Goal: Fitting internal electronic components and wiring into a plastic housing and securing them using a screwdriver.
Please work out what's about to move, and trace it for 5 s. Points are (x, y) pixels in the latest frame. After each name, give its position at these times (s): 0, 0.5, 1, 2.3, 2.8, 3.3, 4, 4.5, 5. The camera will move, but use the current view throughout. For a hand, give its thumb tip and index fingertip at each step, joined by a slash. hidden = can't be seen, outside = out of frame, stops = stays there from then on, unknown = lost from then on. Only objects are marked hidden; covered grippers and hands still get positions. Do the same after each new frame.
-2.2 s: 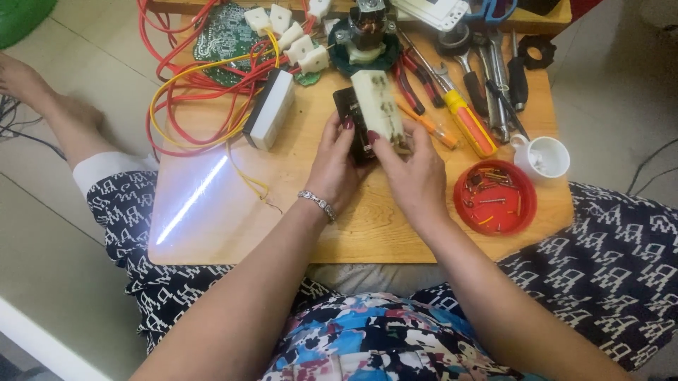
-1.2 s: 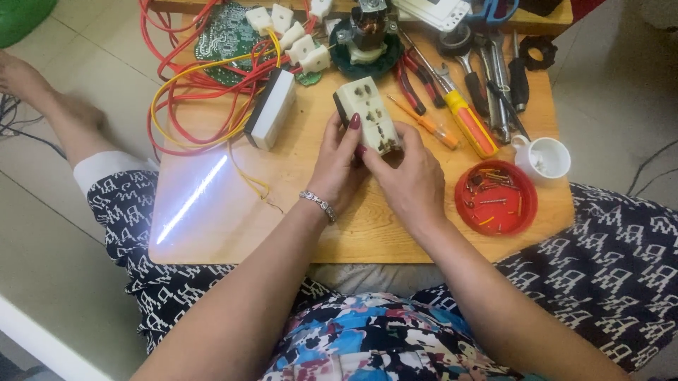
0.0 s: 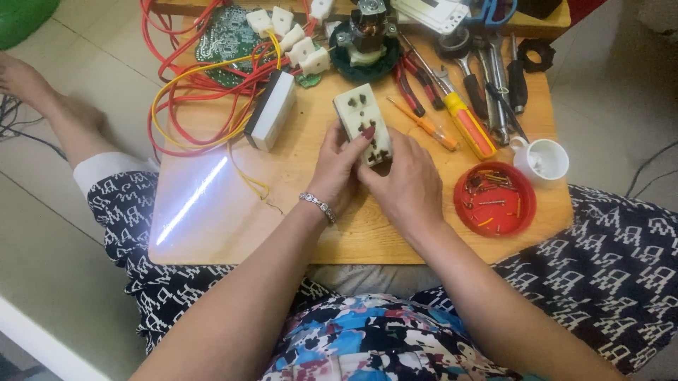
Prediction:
cream socket cover: (362, 125) (361, 122) (367, 122) (385, 121) (388, 133) (424, 137) stops
black socket base: hidden hidden hidden (352, 113) (341, 123) (344, 146) (363, 135) stops
yellow wire: (244, 177) (244, 177) (244, 177) (244, 177) (244, 177) (244, 177) (231, 151) (234, 144) (332, 174)
left hand: (371, 127)/(357, 114) (368, 129)/(358, 115) (372, 128)/(363, 116) (377, 124)/(368, 113) (348, 130)/(330, 116) (302, 159)/(312, 154) (295, 187)/(302, 179) (274, 187)/(291, 185) (330, 181)/(335, 174)
right hand: (358, 165)/(384, 136) (377, 145)/(373, 152) (380, 145)/(373, 150) (369, 163)/(386, 124) (385, 163)/(409, 128) (327, 186)/(333, 151) (380, 162)/(365, 145) (374, 162)/(364, 148) (377, 154)/(365, 143)

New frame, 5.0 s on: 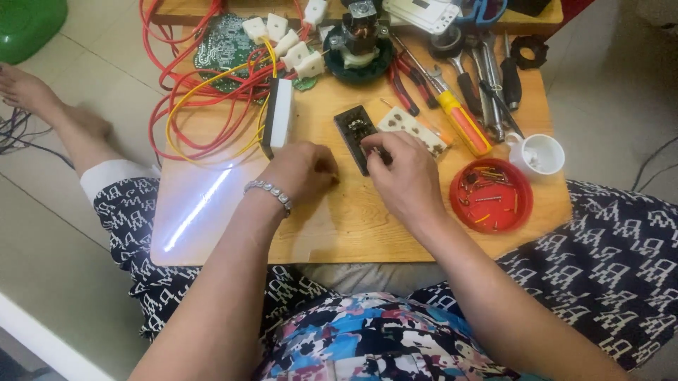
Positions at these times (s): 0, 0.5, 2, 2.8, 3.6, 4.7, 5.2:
white and black socket box: (278, 116) (288, 109) stops
yellow wire: (331, 176) (338, 165) (336, 178) (334, 166) (335, 161) (335, 164) (331, 165)
left hand: (329, 183)/(334, 177) (340, 175)/(344, 168) (340, 178)/(340, 171) (336, 167)/(337, 161) (338, 172)/(340, 178) (342, 177)/(347, 172) (340, 177)/(342, 172)
right hand: (373, 155)/(362, 145) (350, 166)/(351, 158) (362, 172)/(361, 172) (345, 175)/(352, 167) (367, 174)/(362, 173) (372, 169)/(368, 183) (371, 173)/(371, 182)

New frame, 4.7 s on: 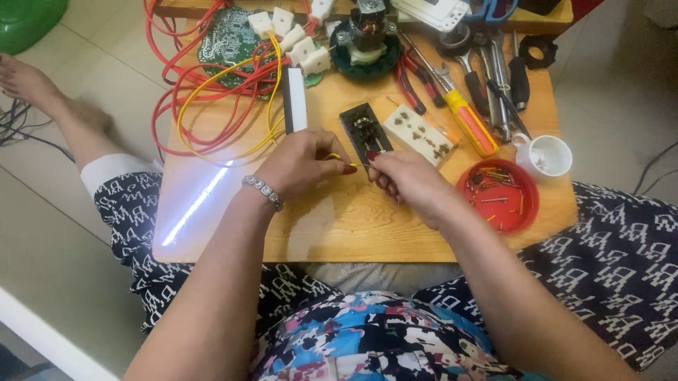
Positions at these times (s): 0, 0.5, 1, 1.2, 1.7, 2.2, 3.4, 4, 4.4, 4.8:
white and black socket box: (295, 102) (295, 102) (295, 102) (295, 102) (295, 102) (295, 102) (295, 102) (285, 102) (302, 91) (310, 82)
yellow wire: (339, 158) (335, 159) (336, 158) (336, 157) (334, 156) (333, 156) (336, 174) (322, 170) (321, 171) (328, 162)
left hand: (342, 172)/(347, 168) (340, 173)/(342, 168) (340, 171)/(345, 167) (340, 172)/(346, 167) (339, 171)/(343, 166) (337, 171)/(341, 166) (323, 144)/(320, 126) (302, 130)/(270, 96) (298, 117)/(282, 83) (312, 131)/(301, 103)
right hand: (373, 165)/(369, 178) (372, 168)/(371, 177) (370, 159)/(368, 180) (369, 168)/(365, 182) (369, 171)/(368, 182) (368, 172)/(365, 187) (363, 178)/(361, 193) (359, 178)/(358, 194) (359, 179)/(356, 195) (364, 173)/(360, 188)

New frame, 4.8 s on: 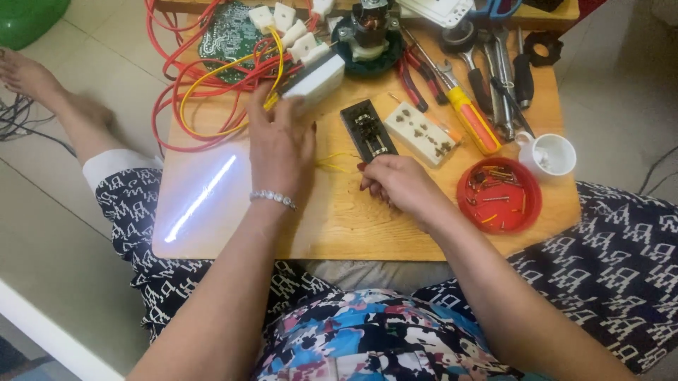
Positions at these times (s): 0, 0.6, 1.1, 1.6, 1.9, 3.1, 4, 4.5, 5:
black socket base: (369, 131) (369, 131) (369, 131) (368, 137) (368, 136) (376, 135) (364, 124) (364, 127) (361, 119)
white and black socket box: (312, 81) (327, 87) stops
yellow wire: (329, 162) (355, 154) (353, 146) (338, 131) (336, 131) (327, 132) (323, 121) (346, 128) (349, 120)
left hand: (314, 131)/(303, 103) (356, 159)/(359, 150) (360, 160)/(360, 151) (345, 139)/(342, 131) (344, 138)/(342, 132) (354, 132)/(355, 129) (341, 126)/(351, 115) (352, 134)/(351, 123) (350, 131)/(344, 117)
right hand: (365, 173)/(362, 188) (384, 150)/(376, 164) (392, 148)/(380, 163) (362, 172)/(388, 136) (365, 174)/(391, 137) (413, 142)/(388, 157) (373, 162)/(375, 132) (358, 173)/(378, 130) (419, 142)/(414, 136)

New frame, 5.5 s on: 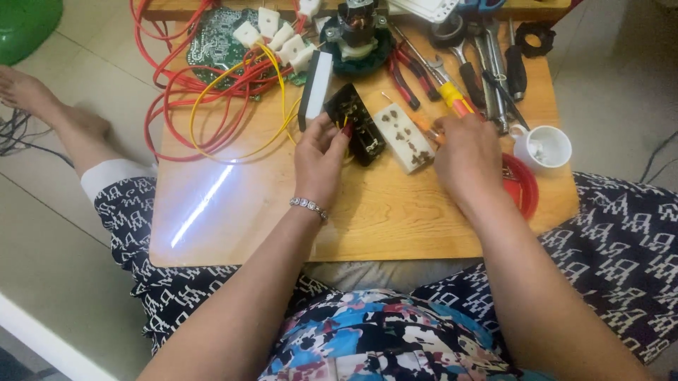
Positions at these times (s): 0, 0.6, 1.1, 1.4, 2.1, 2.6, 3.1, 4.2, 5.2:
small orange screwdriver: (422, 125) (395, 131) (395, 154) (391, 150) (396, 147) (392, 146) (391, 144) (408, 136) (418, 134)
right hand: (445, 145)/(439, 127) (413, 170)/(405, 132) (414, 168)/(404, 158) (411, 165)/(400, 155) (421, 155)/(407, 163) (412, 156)/(394, 162) (408, 162)/(401, 150) (411, 151)/(406, 134) (425, 151)/(415, 128)

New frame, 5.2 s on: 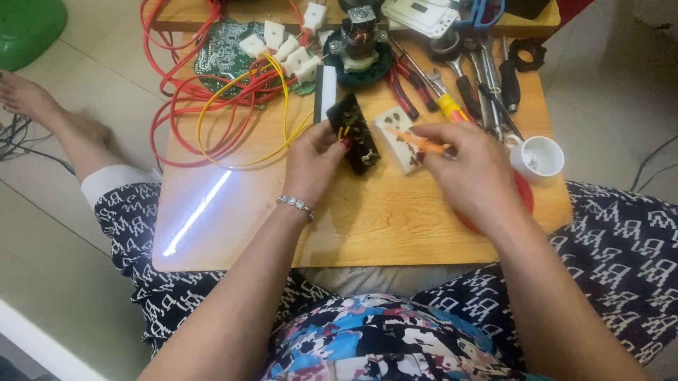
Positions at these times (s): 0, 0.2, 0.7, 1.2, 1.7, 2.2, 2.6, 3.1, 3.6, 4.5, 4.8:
cream socket cover: (400, 140) (400, 140) (403, 128) (398, 126) (392, 120) stops
black socket base: (355, 133) (353, 139) (345, 129) (360, 138) (364, 159) (365, 162) stops
white and black socket box: (325, 93) (325, 93) (300, 92) (312, 98) (328, 98) stops
yellow wire: (343, 132) (342, 133) (335, 128) (356, 135) (353, 151) (354, 151) (360, 150) (362, 151) stops
small orange screwdriver: (416, 141) (432, 131) (422, 121) (404, 135) (399, 139) (386, 152) (392, 156) hidden hidden hidden hidden
left hand: (352, 145)/(346, 121) (353, 148)/(346, 123) (340, 137)/(328, 115) (352, 144)/(353, 116) (362, 167)/(358, 146) (361, 166)/(353, 138) (362, 162)/(358, 131) (361, 164)/(358, 131) (358, 161)/(364, 118) (359, 164)/(363, 143) (364, 159)/(366, 148)
right hand: (423, 158)/(413, 135) (428, 149)/(437, 134) (412, 149)/(425, 120) (399, 152)/(406, 133) (399, 164)/(402, 129) (399, 152)/(391, 139) (398, 144)/(389, 125) (386, 144)/(381, 130) (391, 140)/(389, 137) (385, 144)/(382, 142) (386, 142)/(382, 143)

